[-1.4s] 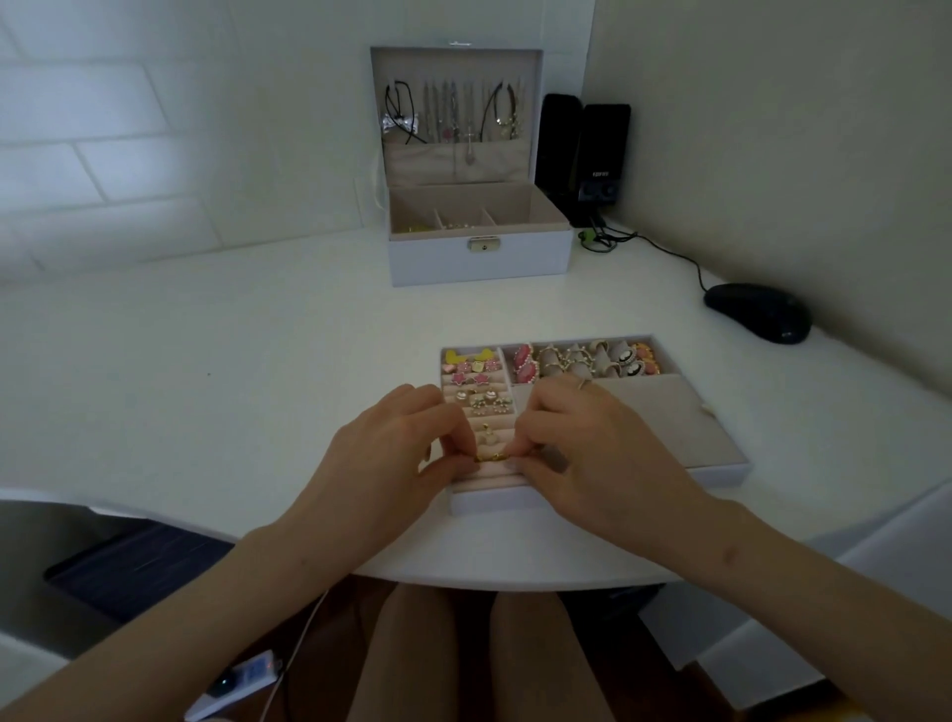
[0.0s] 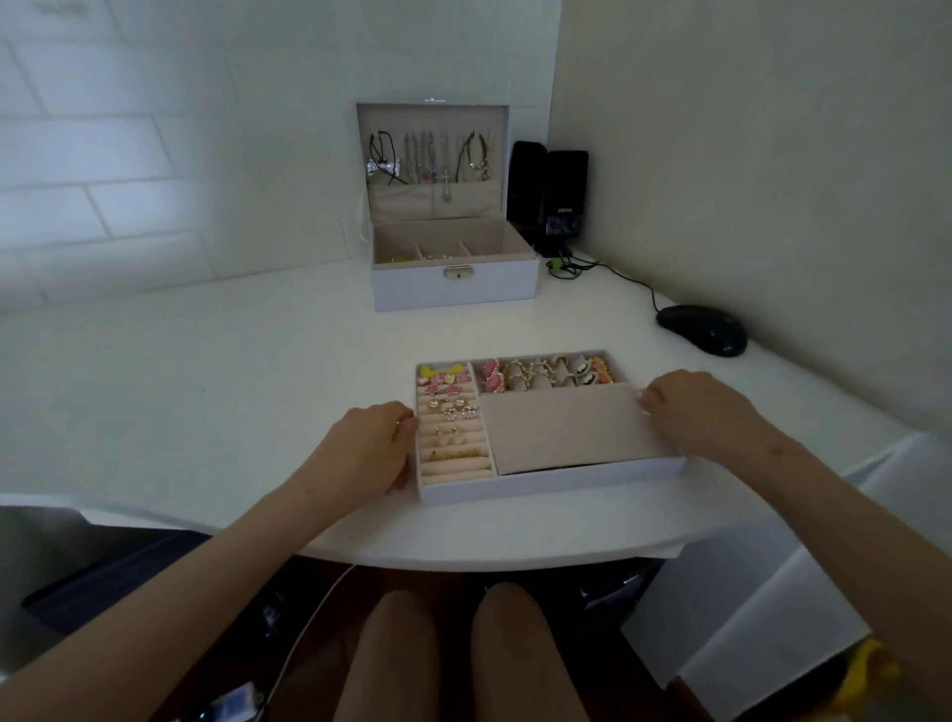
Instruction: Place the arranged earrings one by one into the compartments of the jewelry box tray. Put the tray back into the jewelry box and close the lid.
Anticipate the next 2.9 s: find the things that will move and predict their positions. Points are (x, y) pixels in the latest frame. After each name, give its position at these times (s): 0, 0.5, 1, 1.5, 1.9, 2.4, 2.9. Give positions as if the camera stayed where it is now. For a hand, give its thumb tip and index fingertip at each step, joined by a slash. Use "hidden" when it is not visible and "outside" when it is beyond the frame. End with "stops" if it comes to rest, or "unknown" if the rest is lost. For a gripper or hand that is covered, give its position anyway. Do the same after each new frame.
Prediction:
jewelry tray with earrings: (541, 424) (502, 329) (449, 224) (447, 240) (450, 248) (449, 253) (450, 256)
left hand: (409, 410)/(413, 442) (387, 311)/(378, 338) (364, 221)/(358, 237) (367, 233)/(358, 247) (370, 239)/(361, 238) (376, 234)/(355, 235) (355, 116)/(362, 143)
right hand: (642, 388)/(656, 414) (614, 302)/(619, 328) (529, 211)/(531, 219) (521, 226)/(522, 232) (520, 237)/(521, 243) (518, 236)/(523, 253) (522, 93)/(517, 129)

